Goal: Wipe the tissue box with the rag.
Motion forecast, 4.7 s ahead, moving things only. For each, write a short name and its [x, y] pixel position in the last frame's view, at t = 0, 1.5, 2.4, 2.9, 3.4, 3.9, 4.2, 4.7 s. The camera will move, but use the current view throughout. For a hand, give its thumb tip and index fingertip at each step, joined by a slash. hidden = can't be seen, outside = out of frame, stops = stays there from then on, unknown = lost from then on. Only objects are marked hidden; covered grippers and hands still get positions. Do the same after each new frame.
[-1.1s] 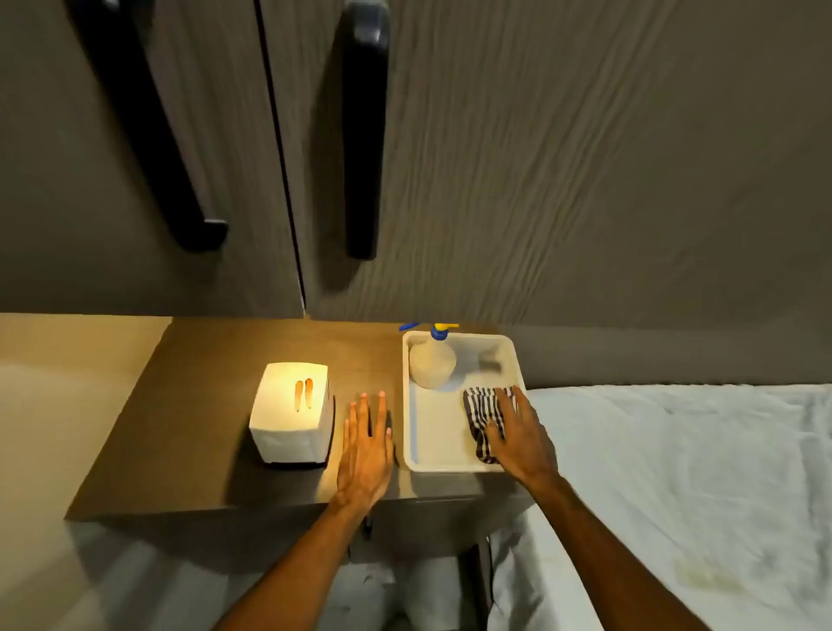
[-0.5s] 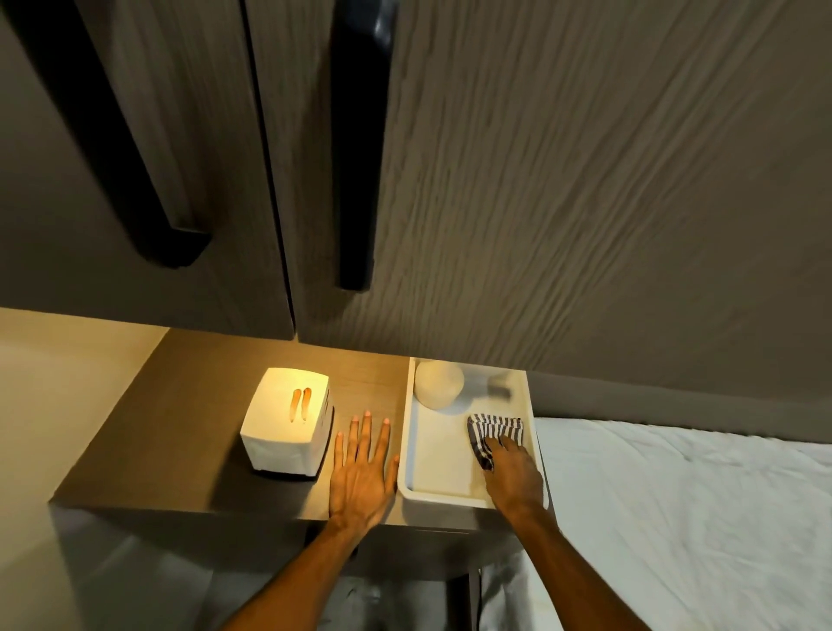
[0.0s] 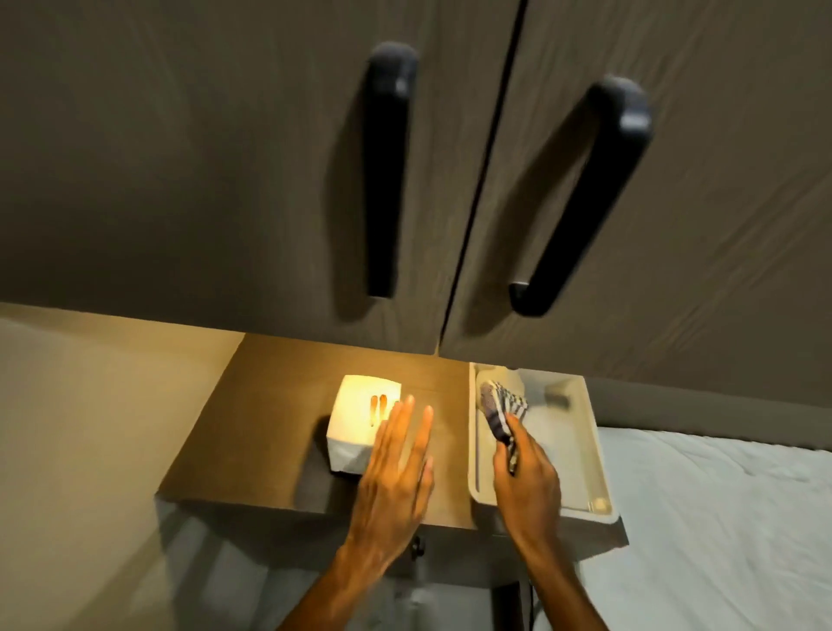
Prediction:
striped rag: [502, 411] [389, 385] [384, 368] [393, 377] [384, 382] [386, 391] [381, 368] [389, 370]
left hand: [427, 456]/[423, 412] [347, 417]/[348, 377] [352, 411]/[340, 370] [353, 413]/[341, 371] [352, 416]/[342, 375] [355, 417]/[348, 374] [350, 417]/[348, 375] [349, 411]/[347, 375]
right hand: [497, 448]/[511, 419] [371, 412]/[393, 381] [377, 396]/[389, 360] [379, 406]/[397, 375] [360, 414]/[382, 378] [364, 421]/[384, 391] [373, 393]/[384, 363] [382, 392]/[390, 364]

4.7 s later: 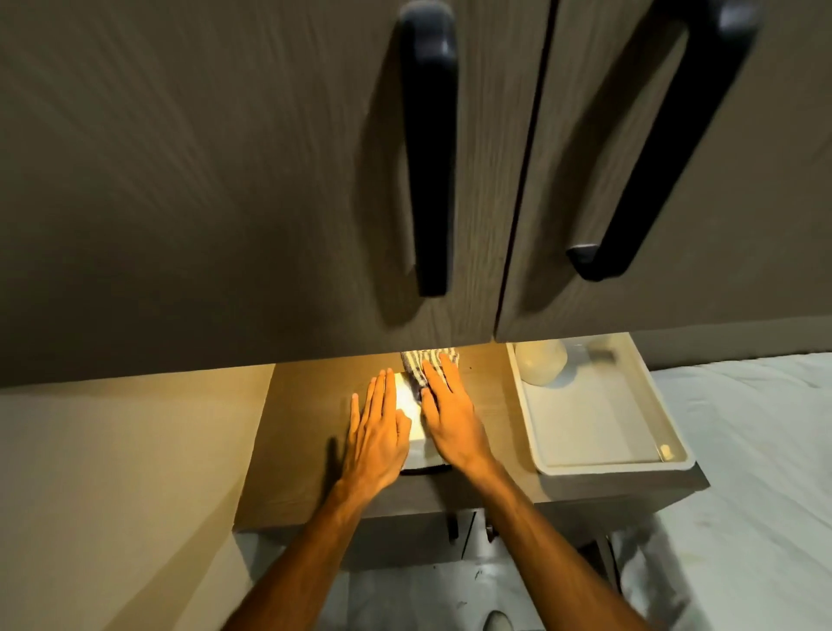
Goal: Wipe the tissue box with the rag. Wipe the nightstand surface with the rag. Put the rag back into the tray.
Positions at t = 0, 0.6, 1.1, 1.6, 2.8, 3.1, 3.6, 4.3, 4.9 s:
striped rag: [429, 363] [464, 363] [456, 395] [457, 391] [455, 392] [443, 377] [501, 384] [467, 387] [605, 431]
white cube tissue box: [412, 420] [423, 417] [425, 415] [422, 416] [422, 418] [415, 417] [393, 415] [382, 415] [382, 415]
left hand: [399, 412]/[388, 376] [401, 406]/[387, 370] [429, 386]/[415, 358] [426, 385]/[412, 360] [420, 389]/[408, 364] [420, 386]/[407, 367] [388, 388]/[376, 365] [442, 514]/[436, 477] [503, 439]/[484, 411]
right hand: [428, 387]/[429, 357] [474, 371]/[466, 368] [457, 415]/[455, 394] [452, 415]/[451, 396] [452, 410]/[450, 400] [444, 397]/[443, 380] [493, 410]/[499, 391] [464, 410]/[464, 367] [626, 452]/[615, 427]

